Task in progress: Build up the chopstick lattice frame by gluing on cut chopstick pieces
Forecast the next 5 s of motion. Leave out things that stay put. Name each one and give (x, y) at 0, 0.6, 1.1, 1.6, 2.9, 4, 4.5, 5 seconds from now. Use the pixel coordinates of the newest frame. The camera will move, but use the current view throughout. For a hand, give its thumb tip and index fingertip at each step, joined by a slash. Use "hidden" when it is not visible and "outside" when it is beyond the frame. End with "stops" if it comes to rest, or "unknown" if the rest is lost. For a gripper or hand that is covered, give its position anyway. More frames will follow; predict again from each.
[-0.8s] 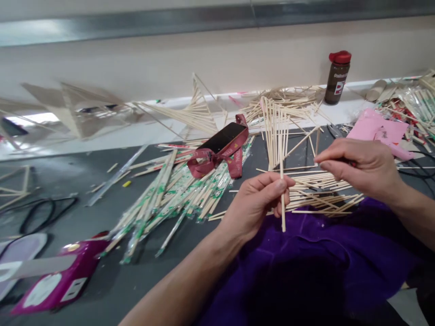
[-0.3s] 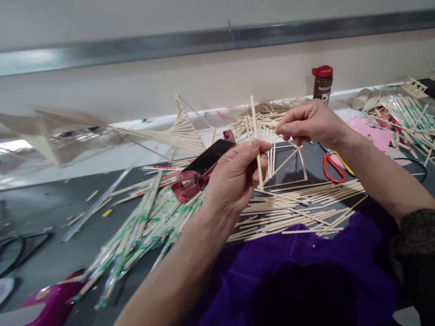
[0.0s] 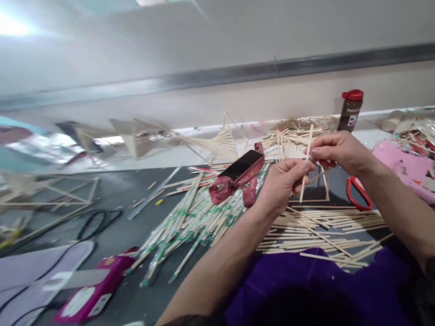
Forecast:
short wooden chopstick piece: (307, 163) (314, 152) (309, 152) (308, 154) (302, 163) (300, 168) stops
left hand: (315, 161)/(312, 170) (305, 171)/(306, 187) (302, 164)/(299, 186) (294, 193)/(292, 186) (294, 189)/(296, 188) stops
right hand: (307, 152)/(309, 157) (313, 141)/(319, 150) (304, 140)/(315, 149) (305, 148)/(312, 153) (297, 158)/(305, 161) (299, 161)/(302, 166) stops

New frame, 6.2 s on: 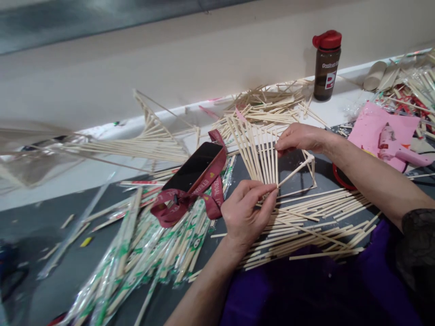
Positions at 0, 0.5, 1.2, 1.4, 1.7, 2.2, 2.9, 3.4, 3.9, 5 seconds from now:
left hand: (273, 191)/(275, 188) (274, 192)/(275, 187) (273, 192)/(276, 188) (273, 191)/(275, 188) (273, 191)/(276, 188) (274, 189)/(275, 188) (273, 189)/(275, 189) (273, 190)/(276, 189) (264, 188)/(271, 185) (268, 191)/(275, 188)

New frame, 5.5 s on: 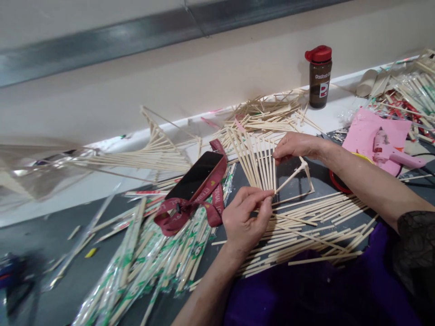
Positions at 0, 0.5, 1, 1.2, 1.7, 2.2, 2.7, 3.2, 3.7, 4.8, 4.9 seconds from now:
short wooden chopstick piece: (274, 166) (274, 166) (274, 165) (274, 165) (276, 150) (238, 213) (260, 244) (269, 271) (275, 252) (283, 263) (282, 263)
scissors with red and yellow handles: (340, 177) (340, 177) (340, 177) (340, 177) (340, 177) (340, 177) (340, 177) (340, 177) (340, 177) (343, 159) (341, 157)
left hand: (268, 196)/(273, 194) (267, 197)/(274, 194) (267, 197)/(273, 194) (266, 197)/(273, 194) (261, 197)/(266, 193) (225, 210)/(228, 193) (258, 230)/(258, 221) (270, 228)/(271, 224) (281, 218)/(275, 231) (302, 230)/(297, 228) (301, 230)/(298, 227)
right hand: (274, 158)/(275, 163) (274, 159)/(275, 164) (274, 158)/(279, 160) (273, 158)/(278, 160) (277, 137)/(280, 140) (243, 206)/(254, 211) (262, 231)/(271, 234) (282, 222)/(282, 221) (275, 223)/(269, 217) (354, 157)/(360, 157) (351, 159)/(356, 155)

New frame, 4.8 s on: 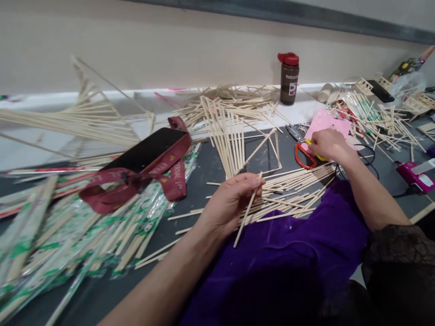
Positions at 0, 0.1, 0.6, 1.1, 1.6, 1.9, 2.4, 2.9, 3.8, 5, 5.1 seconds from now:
short wooden chopstick piece: (248, 209) (247, 210) (247, 212) (251, 216) (187, 185) (205, 174) (227, 173) (226, 172) (228, 170) (231, 171) (231, 171)
scissors with red and yellow handles: (304, 148) (303, 147) (309, 144) (326, 96) (271, 154) (266, 169) (261, 172) stops
left hand: (266, 182)/(262, 185) (265, 182)/(263, 185) (264, 183)/(263, 187) (270, 187)/(265, 191) (202, 163)/(196, 164) (212, 171)/(210, 166) (232, 179)/(227, 176) (223, 182)/(222, 177) (231, 174)/(233, 174) (239, 173)/(234, 176) (237, 173)/(237, 176)
right hand: (311, 143)/(316, 145) (309, 146)/(314, 145) (310, 142)/(317, 139) (316, 112)/(318, 92) (265, 192)/(260, 154) (261, 199)/(252, 162) (257, 208)/(247, 163) (263, 187)/(250, 168) (259, 205)/(251, 164) (262, 192)/(254, 168) (260, 203)/(254, 167)

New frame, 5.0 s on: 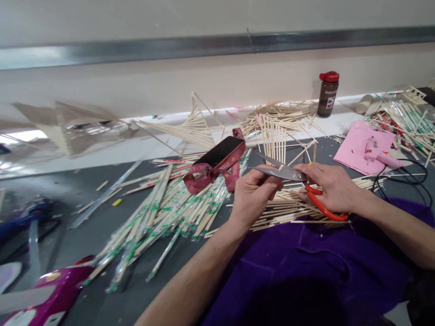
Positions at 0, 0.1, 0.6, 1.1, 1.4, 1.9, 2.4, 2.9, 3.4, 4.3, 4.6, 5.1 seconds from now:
short wooden chopstick piece: (279, 172) (279, 172) (283, 175) (282, 173) (281, 171) (283, 174) (284, 175) (282, 173) (284, 176) (280, 175) (281, 175) (288, 178)
scissors with red and yellow handles: (302, 177) (302, 177) (304, 179) (305, 178) (303, 176) (303, 178) (304, 180) (303, 178) (303, 180) (316, 169) (352, 128) (344, 146)
left hand: (284, 175)/(280, 176) (284, 174)/(281, 177) (285, 176)/(281, 197) (282, 176)/(285, 188) (284, 175)/(281, 174) (286, 178)/(284, 182) (287, 179)/(283, 195) (289, 179)/(283, 181) (288, 179)/(286, 191) (282, 173)/(285, 174) (286, 174)/(290, 167) (293, 178)/(296, 173)
right hand: (299, 194)/(294, 172) (297, 203)/(294, 171) (299, 208)/(291, 173) (310, 188)/(295, 173) (304, 189)/(295, 174) (298, 207)/(294, 171) (298, 207)/(293, 175) (302, 193)/(295, 175) (298, 210)/(293, 174) (309, 181)/(304, 167) (342, 140)/(350, 122) (347, 149)/(353, 143)

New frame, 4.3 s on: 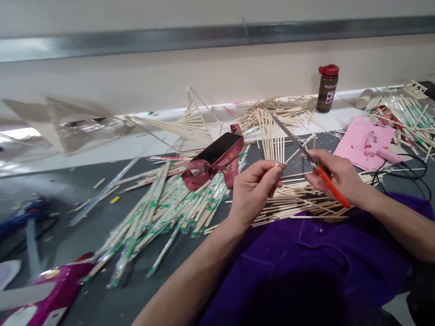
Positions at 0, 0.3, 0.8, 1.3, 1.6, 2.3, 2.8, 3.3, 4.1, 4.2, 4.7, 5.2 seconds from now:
short wooden chopstick piece: (278, 169) (280, 170) (287, 173) (277, 167) (275, 176) (315, 165) (321, 163) (316, 185) (319, 190) (318, 191) (314, 189) (310, 189)
scissors with red and yellow handles: (315, 163) (352, 121) (344, 141) (350, 150) stops
pink hot glue gun: (377, 149) (377, 149) (377, 149) (377, 149) (377, 149) (377, 149) (377, 149) (395, 127) (416, 101) (406, 98) (358, 99) (346, 85)
left hand: (280, 167)/(284, 168) (285, 169)/(288, 161) (292, 173)/(294, 167) (283, 166)/(285, 161) (276, 159)/(287, 159) (308, 183)/(307, 186) (316, 193)/(308, 204) (322, 201)/(315, 207) (326, 203)/(317, 208) (326, 203)/(317, 207) (322, 200)/(314, 205) (318, 196)/(310, 203)
right hand: (308, 176)/(303, 162) (341, 134)/(350, 116) (347, 144)/(353, 138) (347, 134)/(345, 139) (333, 210)/(326, 214) (331, 140)/(330, 146) (330, 137)/(327, 147) (357, 141)/(349, 138) (406, 117)/(402, 111) (405, 113)/(387, 113) (364, 107)/(340, 109) (347, 116)/(333, 98)

